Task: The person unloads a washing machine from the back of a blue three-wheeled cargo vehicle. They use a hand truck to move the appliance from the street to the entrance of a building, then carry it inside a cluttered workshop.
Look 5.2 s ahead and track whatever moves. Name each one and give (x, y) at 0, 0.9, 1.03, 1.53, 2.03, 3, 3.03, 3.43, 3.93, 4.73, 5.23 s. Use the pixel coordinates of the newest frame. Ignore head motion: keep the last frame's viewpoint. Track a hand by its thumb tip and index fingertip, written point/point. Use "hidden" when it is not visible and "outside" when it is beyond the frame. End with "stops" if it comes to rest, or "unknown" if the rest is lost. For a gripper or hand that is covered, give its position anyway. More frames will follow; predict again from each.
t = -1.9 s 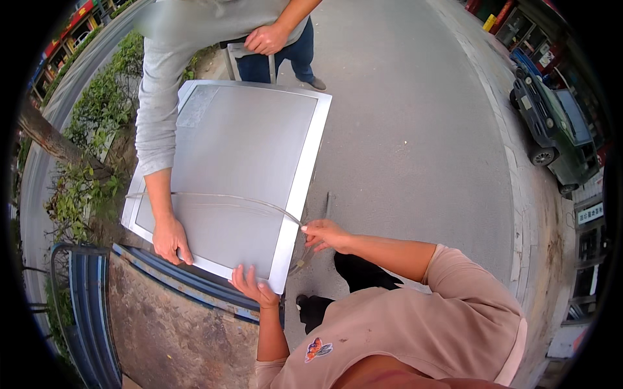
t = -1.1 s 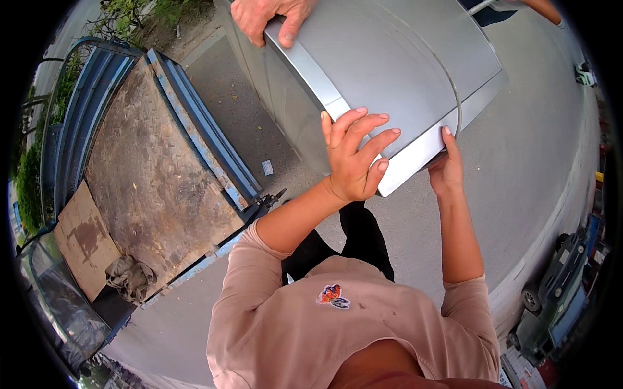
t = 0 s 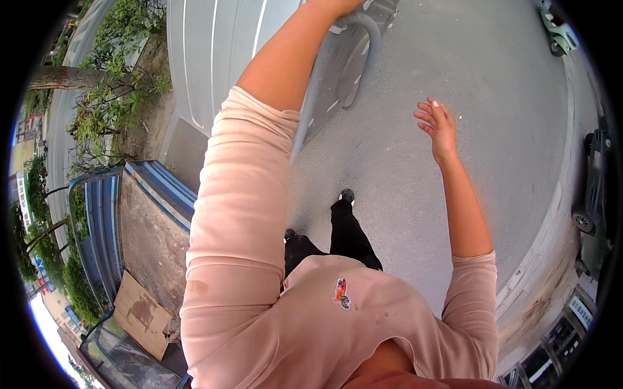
silver washing machine: (263, 63) (289, 18) (288, 10) outside outside outside outside outside outside outside outside
left hand: outside (263, 81)/(242, 83) (259, 67)/(247, 78) (300, 33)/(306, 44) (315, 23)/(320, 34) (332, 18)/(335, 29) (332, 18)/(335, 28) (329, 23)/(332, 33) (329, 23)/(331, 36) (334, 30)/(341, 47) (338, 35)/(349, 52)
right hand: (434, 102)/(427, 100) (401, 108)/(409, 106) (391, 73)/(402, 72) (384, 11)/(404, 14) outside unknown

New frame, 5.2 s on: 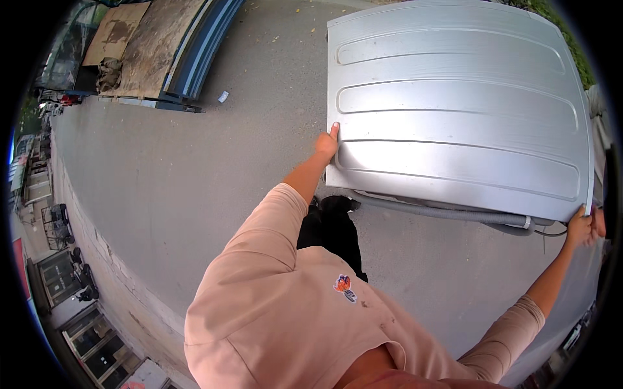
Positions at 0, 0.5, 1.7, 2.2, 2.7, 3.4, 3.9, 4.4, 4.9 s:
silver washing machine: (458, 112) (476, 122) (471, 132) (453, 114) (465, 115) (466, 121) (431, 111) (398, 114) (418, 141)
left hand: (336, 122)/(330, 138) (335, 114)/(335, 126) (334, 109)/(329, 119) (336, 114)/(328, 128) (329, 118)/(327, 131) (323, 129)/(324, 141) (304, 146)/(305, 159) (294, 177)/(298, 185) (308, 191)/(313, 195)
right hand: (585, 206)/(593, 218) (583, 206)/(588, 221) (577, 211)/(584, 224) (574, 207)/(582, 218) (574, 200)/(582, 213) (576, 188)/(584, 200) (581, 177)/(590, 188) (585, 156)/(590, 170) (585, 78)/(576, 63)

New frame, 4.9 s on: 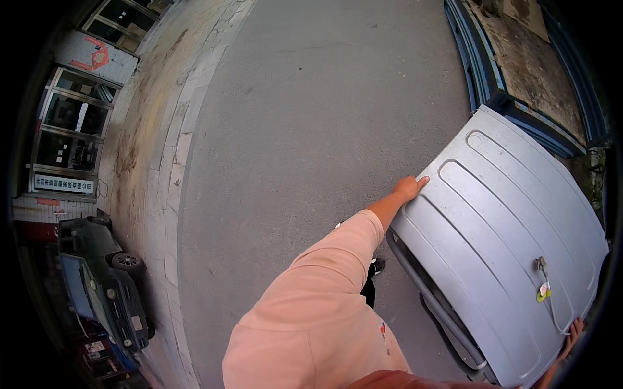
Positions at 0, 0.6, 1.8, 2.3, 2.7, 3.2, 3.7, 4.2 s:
silver washing machine: (501, 243) (507, 256) (483, 199) (417, 110) (337, 37) outside outside outside
left hand: (426, 177)/(413, 184) (427, 189)/(416, 189) (388, 134)/(374, 135) (340, 79)/(333, 84) (302, 38)/(300, 45) (262, 7)/(262, 14) outside outside

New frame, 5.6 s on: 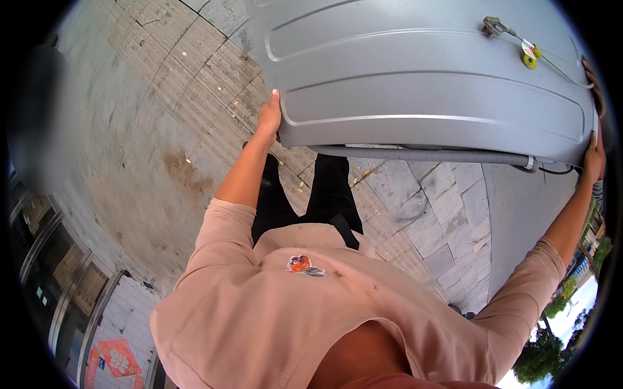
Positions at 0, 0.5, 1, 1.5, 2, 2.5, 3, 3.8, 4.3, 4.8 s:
silver washing machine: (423, 78) (445, 76) (468, 63) (398, 38) (146, 76) (80, 128) (56, 160) (33, 153) hidden hidden
left hand: (275, 88)/(282, 103) (297, 86)/(301, 99) (313, 76)/(314, 91) (179, 72)/(189, 87) (105, 129)/(116, 134) (80, 150)/(90, 152) (64, 161)/(67, 162) (41, 157)/(43, 157) (35, 139)/(36, 139) unknown
right hand: (595, 130)/(598, 137) (590, 132)/(590, 143) (588, 135)/(589, 148) (559, 108)/(561, 122) (443, 61)/(479, 87) (81, 59)/(87, 41) (41, 166)/(38, 161) unknown

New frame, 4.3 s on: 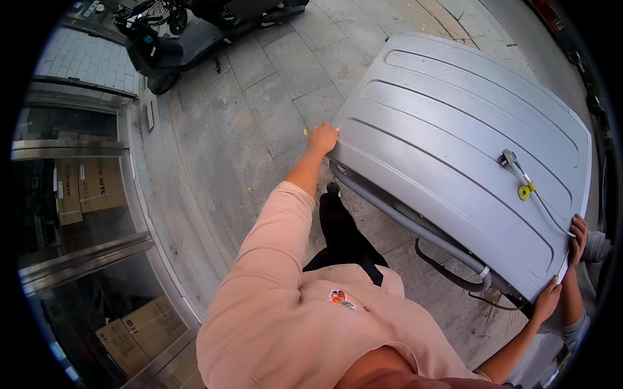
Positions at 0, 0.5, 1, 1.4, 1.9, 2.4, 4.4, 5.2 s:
silver washing machine: (467, 156) (461, 44) (450, 13) (440, 7) (464, 7) (461, 8) outside outside
left hand: (336, 130)/(326, 129) (322, 7)/(313, 17) outside outside outside outside/(341, 5) outside outside

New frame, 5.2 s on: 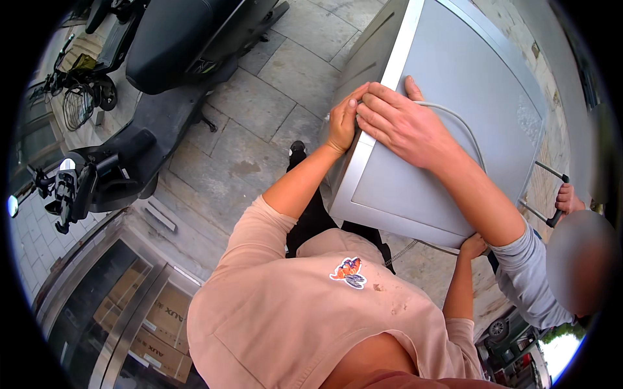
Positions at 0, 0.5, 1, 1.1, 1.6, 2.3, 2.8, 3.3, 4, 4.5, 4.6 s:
silver washing machine: (438, 126) (436, 104) (438, 104) (437, 109) (445, 120) (445, 120) (445, 120) hidden hidden hidden hidden
left hand: (346, 98)/(363, 89) (320, 108)/(330, 96) (293, 233)/(292, 215) (313, 255)/(312, 239) (310, 263)/(306, 246) (452, 338)/(451, 341) (475, 336)/(469, 339) (479, 311)/(475, 305) (388, 361)/(388, 356) (395, 361)/(395, 357) (393, 365)/(393, 360)
right hand: (441, 165)/(450, 151) (479, 224)/(487, 225) (474, 247)/(487, 243) (463, 264)/(476, 256) (407, 292)/(414, 288) (444, 335)/(446, 331) (446, 346)/(450, 343) (401, 348)/(395, 347) outside outside outside

